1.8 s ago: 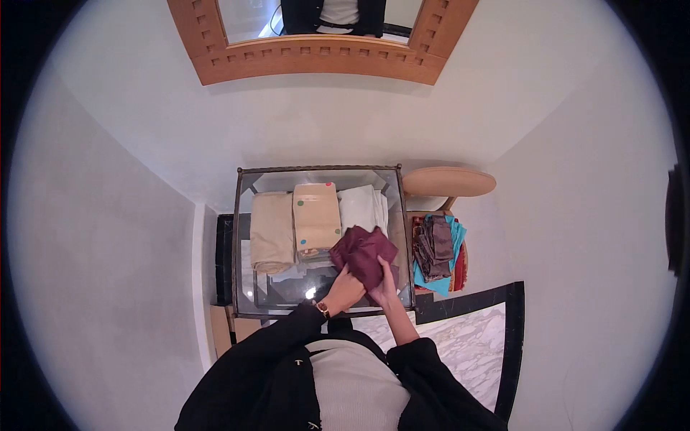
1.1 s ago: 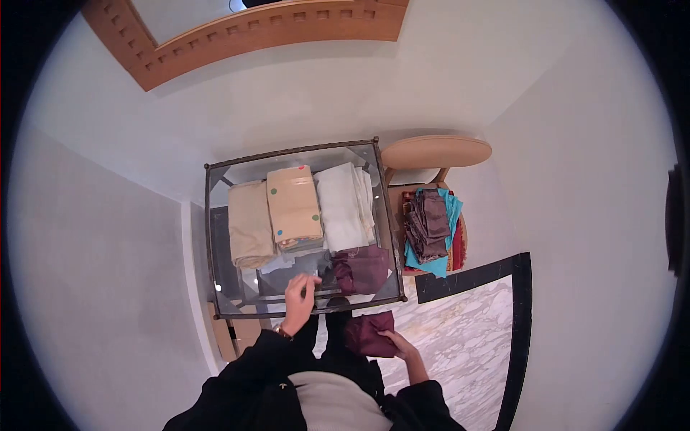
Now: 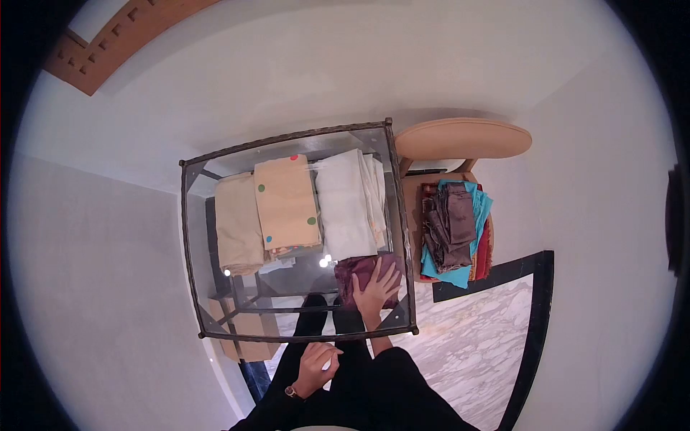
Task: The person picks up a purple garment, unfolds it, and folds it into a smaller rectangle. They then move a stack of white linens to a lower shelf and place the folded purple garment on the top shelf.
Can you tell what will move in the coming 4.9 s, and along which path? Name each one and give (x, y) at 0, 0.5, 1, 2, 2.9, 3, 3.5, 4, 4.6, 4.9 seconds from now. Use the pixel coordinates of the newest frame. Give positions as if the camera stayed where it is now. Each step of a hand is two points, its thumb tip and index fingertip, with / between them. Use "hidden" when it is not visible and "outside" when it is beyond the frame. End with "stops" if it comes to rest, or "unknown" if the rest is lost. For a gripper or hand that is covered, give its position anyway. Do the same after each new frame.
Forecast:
folded maroon cloth: (367, 281) (371, 280) (381, 286) (381, 286) (381, 286) (381, 286) hidden hidden hidden hidden
brownish-purple embroidered satin cloth: (450, 225) (450, 225) (450, 225) (477, 231) (328, 327) (321, 332) (323, 306) (318, 313) (316, 326) (320, 321)
left hand: (336, 356)/(338, 354) (337, 351)/(339, 351) (338, 345)/(340, 344) (338, 343)/(340, 342) (313, 333)/(325, 312) (308, 336)/(320, 316) (258, 298)/(242, 283) (271, 320)/(272, 307) (287, 336)/(280, 328) (330, 329)/(315, 315)
right hand: (358, 275)/(383, 258) (353, 299)/(373, 278) (457, 262)/(471, 251) (511, 246)/(512, 237) (333, 350)/(358, 302) (337, 339)/(349, 303) (397, 290)/(410, 274) (376, 308)/(378, 297) (381, 354)/(366, 351) (347, 379)/(340, 367)

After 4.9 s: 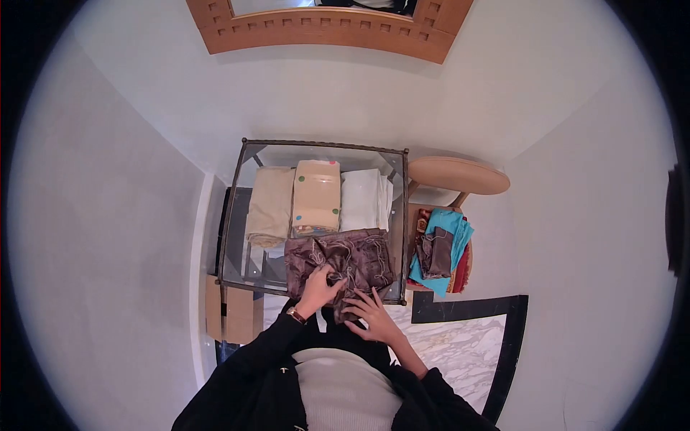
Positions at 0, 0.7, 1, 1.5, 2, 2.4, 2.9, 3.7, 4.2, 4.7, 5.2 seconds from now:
brownish-purple embroidered satin cloth: (341, 268) (341, 275) (341, 275) (343, 273) (345, 272) (337, 271) (339, 279) (297, 326) (260, 367) (206, 385) (225, 404)
left hand: (345, 279)/(334, 269) (311, 293)/(315, 284) (319, 283)/(314, 271) (337, 275)/(329, 243) (318, 277)/(325, 261) (312, 287)/(315, 275) (299, 312)/(299, 300) (232, 343)/(225, 330) (190, 374)/(186, 367) (114, 384)/(112, 373) (75, 383)/(56, 351)
right hand: (350, 323)/(347, 311) (384, 273)/(390, 263) (378, 276)/(384, 266) (359, 295)/(361, 282) (385, 274)/(388, 265) (359, 286)/(357, 271) (386, 278)/(392, 277) (366, 302)/(368, 295) (338, 330)/(345, 325) (315, 325)/(324, 319) (306, 379)/(303, 365)

